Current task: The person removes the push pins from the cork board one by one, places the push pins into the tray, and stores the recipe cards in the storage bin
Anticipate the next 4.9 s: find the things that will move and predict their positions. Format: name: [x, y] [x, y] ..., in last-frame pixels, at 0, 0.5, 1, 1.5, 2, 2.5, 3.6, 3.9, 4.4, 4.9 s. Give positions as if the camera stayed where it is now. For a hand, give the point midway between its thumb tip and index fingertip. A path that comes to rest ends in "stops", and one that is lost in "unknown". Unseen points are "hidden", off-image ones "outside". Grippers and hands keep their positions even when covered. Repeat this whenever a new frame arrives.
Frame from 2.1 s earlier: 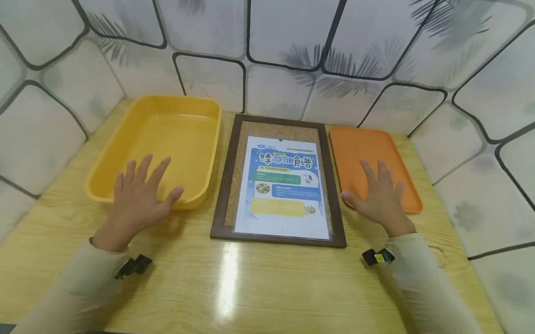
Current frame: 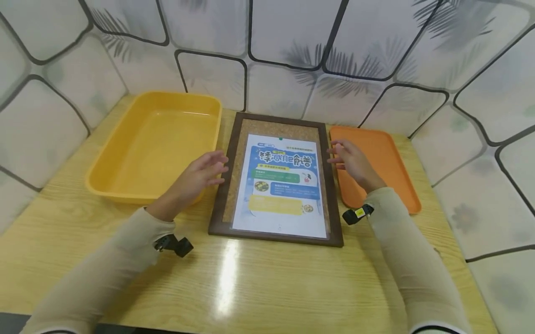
left hand: [224, 158] [233, 159] [233, 160] [237, 162] [236, 161] [240, 164] [243, 165] [242, 165] [242, 166] [245, 169]
right hand: [333, 144] [323, 137] [315, 137] [309, 134] [300, 132] [293, 133] [280, 138] [278, 137] [280, 139] [282, 142]

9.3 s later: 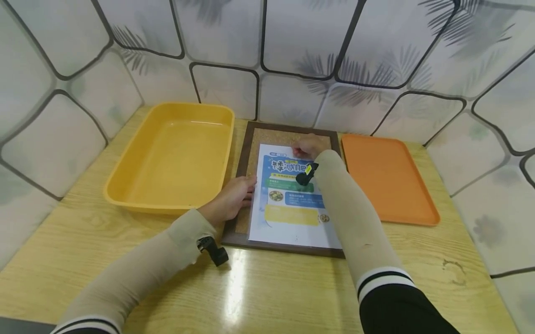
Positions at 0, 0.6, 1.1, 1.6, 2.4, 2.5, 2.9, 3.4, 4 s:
laminated blue and white recipe card: [295, 193] [295, 193] [296, 192] [300, 193] [300, 190] [299, 190] [295, 184] [291, 180] [279, 175]
small green push pin: hidden [298, 153] [301, 154] [305, 154] [318, 154] [320, 155] [326, 153] [334, 154] [341, 155]
left hand: [257, 178] [258, 178] [257, 185] [259, 187] [260, 188] [259, 188] [256, 182] [253, 176] [245, 166]
right hand: [292, 147] [296, 147] [302, 146] [306, 146] [320, 147] [321, 147] [328, 149] [334, 151] [344, 150]

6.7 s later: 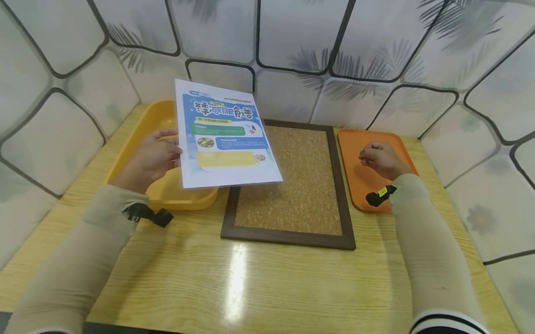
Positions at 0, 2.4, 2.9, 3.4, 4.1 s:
laminated blue and white recipe card: [222, 133] hidden [169, 138] [163, 139] hidden
small green push pin: [361, 154] [382, 167] [385, 168] [386, 171] hidden
right hand: [362, 152] [381, 164] [384, 167] [385, 169] unknown

